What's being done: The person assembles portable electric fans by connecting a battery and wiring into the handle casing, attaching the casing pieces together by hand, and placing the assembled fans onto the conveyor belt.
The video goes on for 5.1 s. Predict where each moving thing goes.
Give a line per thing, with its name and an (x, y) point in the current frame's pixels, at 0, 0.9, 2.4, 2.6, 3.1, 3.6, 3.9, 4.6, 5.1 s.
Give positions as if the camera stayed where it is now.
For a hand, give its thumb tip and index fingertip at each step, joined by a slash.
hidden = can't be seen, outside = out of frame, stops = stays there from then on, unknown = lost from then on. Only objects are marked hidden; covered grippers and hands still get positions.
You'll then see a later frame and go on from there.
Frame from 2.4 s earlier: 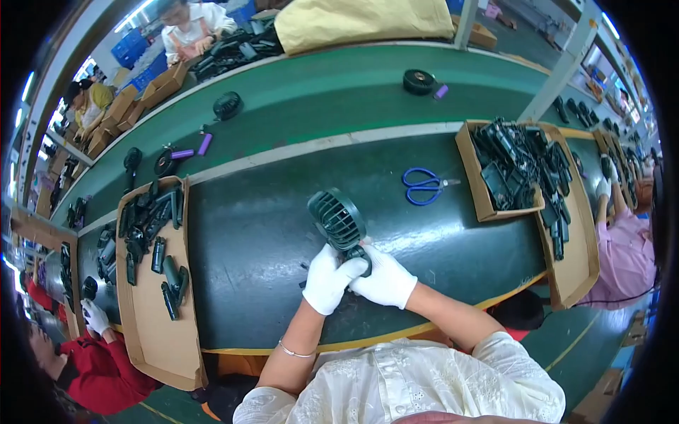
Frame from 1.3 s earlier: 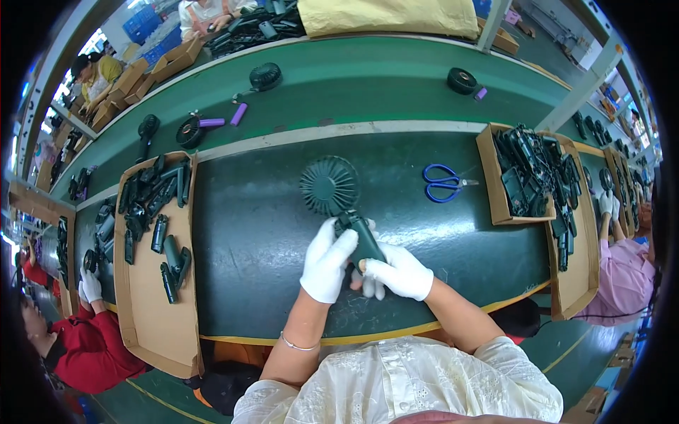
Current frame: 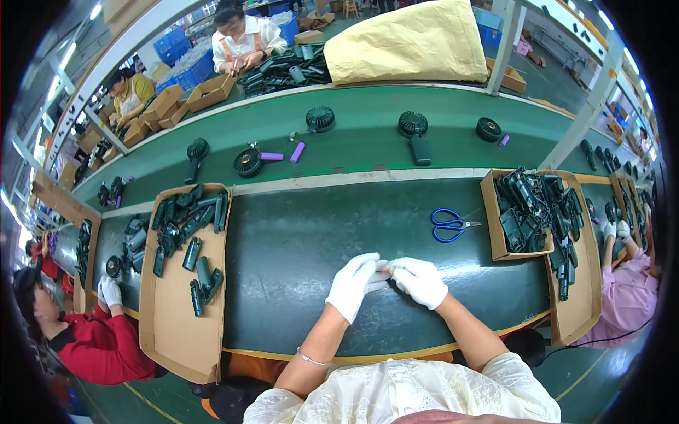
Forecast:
round green fan head with copper ring: (248, 162) (276, 146) (484, 214) (506, 210) (455, 218) (444, 222) (463, 218) (450, 261) (448, 255)
purple battery with wiring: (272, 156) (277, 164) (521, 258) (471, 271) (405, 265) (398, 266) (424, 259) hidden hidden
dark green handle casing half: (213, 284) (213, 284) (213, 284) (213, 284) (213, 284) (213, 284) (211, 258) (339, 267) (371, 248)
left hand: (372, 263)/(377, 257) (267, 154)/(268, 155) (415, 297)/(426, 297) (400, 305)/(409, 303) (291, 279)/(298, 272) (210, 272)/(194, 269) (207, 268)/(193, 254) (309, 269)/(322, 263) (371, 247)/(369, 235)
right hand: (392, 271)/(386, 269) (382, 279)/(373, 276) (439, 230)/(395, 238) (452, 222)/(417, 222) (454, 224)/(426, 224) (447, 230)/(424, 227) (438, 233)/(419, 228) (398, 286)/(389, 274) (405, 280)/(387, 267)

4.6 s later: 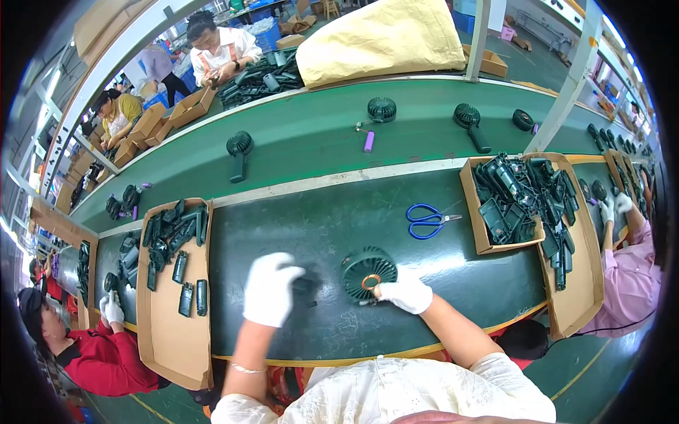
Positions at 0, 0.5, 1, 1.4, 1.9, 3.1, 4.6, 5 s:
round green fan head with copper ring: (369, 275) (372, 271) (381, 262) (388, 245) (386, 253) (316, 230) (359, 234) (360, 236)
purple battery with wiring: hidden hidden (361, 286) (387, 292) (386, 302) (392, 264) (398, 262) (390, 269)
dark green handle casing half: (294, 278) (332, 256) (331, 263) (367, 279) (370, 294) (344, 283) (361, 288) (358, 289)
left hand: (282, 279)/(293, 272) (342, 253)/(341, 240) (329, 254)/(324, 237) (374, 274)/(374, 266) (381, 283)/(382, 281) (323, 260)/(341, 253) (360, 262)/(370, 265) (354, 259)/(370, 267)
right hand: (371, 291)/(363, 279) (377, 284)/(361, 272) (381, 277)/(376, 269) (390, 263)/(388, 251) (390, 273)/(385, 257) (384, 272)/(375, 271) (377, 270)/(378, 260) (373, 273)/(373, 263)

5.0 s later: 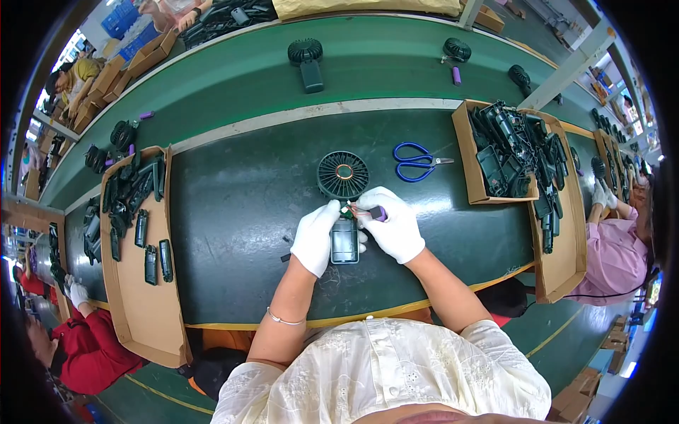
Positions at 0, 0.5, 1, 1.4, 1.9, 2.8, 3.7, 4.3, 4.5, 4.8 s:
round green fan head with copper ring: (343, 175) (343, 175) (343, 175) (312, 167) (314, 165) (305, 165) (312, 164) (312, 165) (299, 166) (301, 171)
purple battery with wiring: (377, 213) (374, 221) (365, 235) (362, 207) (353, 203) (334, 221) (335, 220) (341, 224) (339, 227) (339, 215)
dark green handle casing half: (344, 238) (345, 238) (345, 242) (338, 229) (336, 229) (332, 226) (336, 216) (347, 220) (338, 220) (340, 215)
left hand: (335, 201)/(354, 211) (336, 202)/(353, 207) (331, 203)/(345, 207) (331, 205)/(335, 202) (321, 197)/(333, 200) (318, 195)/(329, 193) (321, 196)/(331, 195) (324, 199)/(335, 191) (317, 197)/(329, 190) (319, 197)/(328, 189)
right hand: (358, 218)/(357, 206) (365, 220)/(356, 209) (364, 230)/(350, 220) (364, 217)/(359, 194) (364, 218)/(355, 200) (342, 240)/(342, 231) (336, 257)/(332, 240) (335, 242)/(338, 217) (340, 233)/(342, 221) (337, 236)/(345, 216)

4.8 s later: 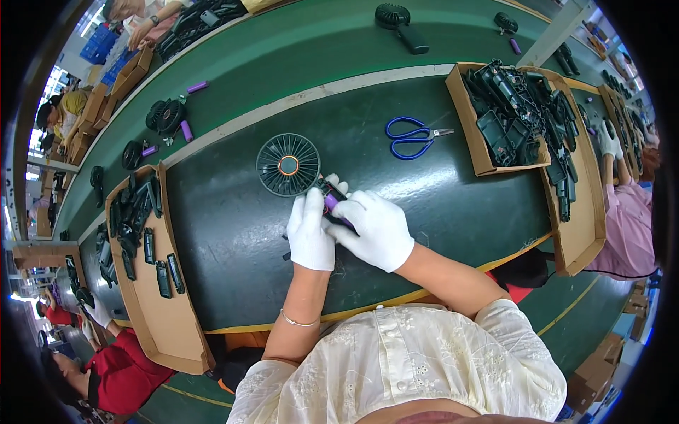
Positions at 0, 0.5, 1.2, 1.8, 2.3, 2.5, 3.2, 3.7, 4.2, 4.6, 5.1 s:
round green fan head with copper ring: (289, 165) (341, 144) (260, 180) (226, 193) (218, 199) (223, 197) (212, 213) (240, 212) (267, 210) (256, 224) (249, 222)
purple battery with wiring: (334, 206) (349, 207) (356, 213) (337, 206) (333, 207) hidden hidden hidden hidden hidden hidden
dark green handle casing half: (335, 205) (367, 196) (317, 238) (290, 235) (277, 238) (280, 246) (275, 236) (289, 248) (298, 247) (290, 256) (293, 262)
dark green handle cover: hidden hidden (495, 118) (378, 172) (375, 173) (336, 204) (324, 205) (329, 219) (333, 222) (326, 227) hidden
left hand: (310, 190)/(320, 179) (338, 203)/(340, 183) (341, 202)/(339, 181) (321, 196)/(317, 176) (318, 197)/(314, 178) (320, 199)/(317, 183) (301, 200)/(304, 180) (312, 217)/(316, 189) (322, 230)/(320, 194) (321, 231)/(324, 203) (292, 204)/(304, 193)
right hand: (335, 227)/(340, 205) (353, 202)/(358, 203) (478, 135)/(498, 99) (396, 184)/(392, 160) (384, 190)/(383, 158) (346, 220)/(340, 182) (331, 228)/(318, 208) (319, 241)/(325, 231) (314, 250)/(307, 230) (308, 239)/(309, 222) (293, 246)/(291, 245)

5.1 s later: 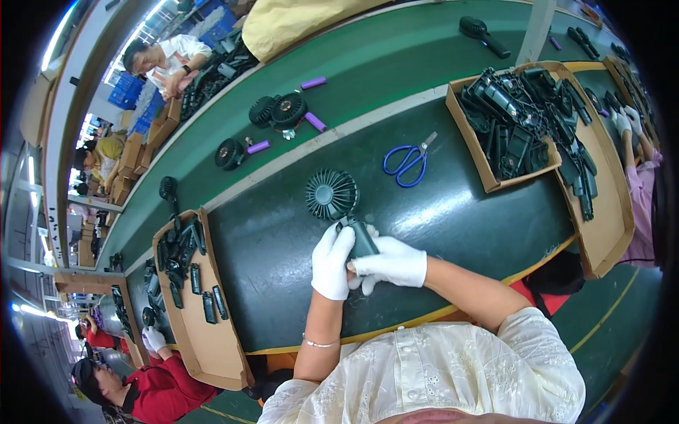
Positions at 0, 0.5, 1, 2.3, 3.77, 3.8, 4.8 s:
round green fan head with copper ring: (332, 194) (399, 66) (414, 35) stops
dark green handle casing half: (361, 241) (433, 76) (446, 53) stops
round green fan head with copper ring: (229, 154) (229, 154) (229, 154) (399, 197) (384, 233) (385, 235) (406, 205)
purple battery with wiring: (258, 146) (258, 146) (286, 144) (336, 276) (372, 281) stops
dark green handle casing half: hidden hidden hidden hidden (251, 267) (271, 262) (342, 236)
left hand: (346, 229)/(356, 220) (371, 107)/(367, 114) (298, 135)/(288, 126) (301, 261)/(319, 250) (241, 262)/(241, 255) (264, 257)/(264, 249) (345, 231)/(343, 213)
right hand: (349, 266)/(347, 268) (375, 248)/(365, 253) (374, 253)/(364, 258) (410, 185)/(383, 195) (393, 228)/(375, 227) (392, 231)/(375, 230) (407, 206)/(395, 200)

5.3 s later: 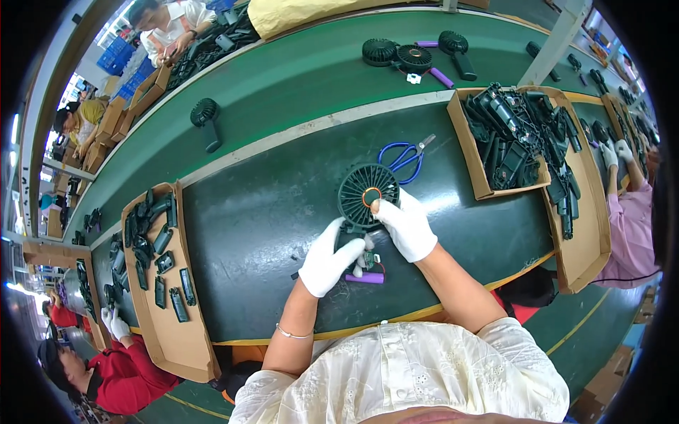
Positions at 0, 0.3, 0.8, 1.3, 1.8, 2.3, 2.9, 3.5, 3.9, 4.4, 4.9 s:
round green fan head with copper ring: (368, 195) (370, 209) (310, 190) (307, 193) (274, 196) (383, 238) (320, 198) (333, 201) (334, 200) (335, 200) (278, 200)
purple battery with wiring: (365, 278) (372, 291) (376, 280) (377, 265) (381, 256) (386, 239) (392, 219) (376, 232) (367, 247) (358, 262) (342, 248)
dark green handle casing half: (349, 246) (359, 262) (327, 251) (327, 257) (310, 256) (325, 257) (342, 258) (343, 263) (345, 263) (347, 265) (324, 242)
left hand: (359, 242)/(361, 229) (363, 246)/(372, 241) (315, 225)/(329, 219) (313, 226)/(324, 224) (288, 231)/(305, 218) (359, 258)/(354, 231) (332, 230)/(344, 228) (328, 227)/(352, 234) (329, 229)/(351, 232) (331, 231)/(348, 234) (310, 229)/(311, 217)
right hand: (373, 205)/(366, 192) (375, 217)/(366, 205) (347, 255)/(339, 233) (360, 247)/(351, 229) (358, 256)/(346, 235) (369, 217)/(362, 214) (363, 225)/(361, 202) (356, 237)/(352, 230) (357, 241)/(351, 234) (360, 252)/(346, 245) (347, 255)/(338, 236)

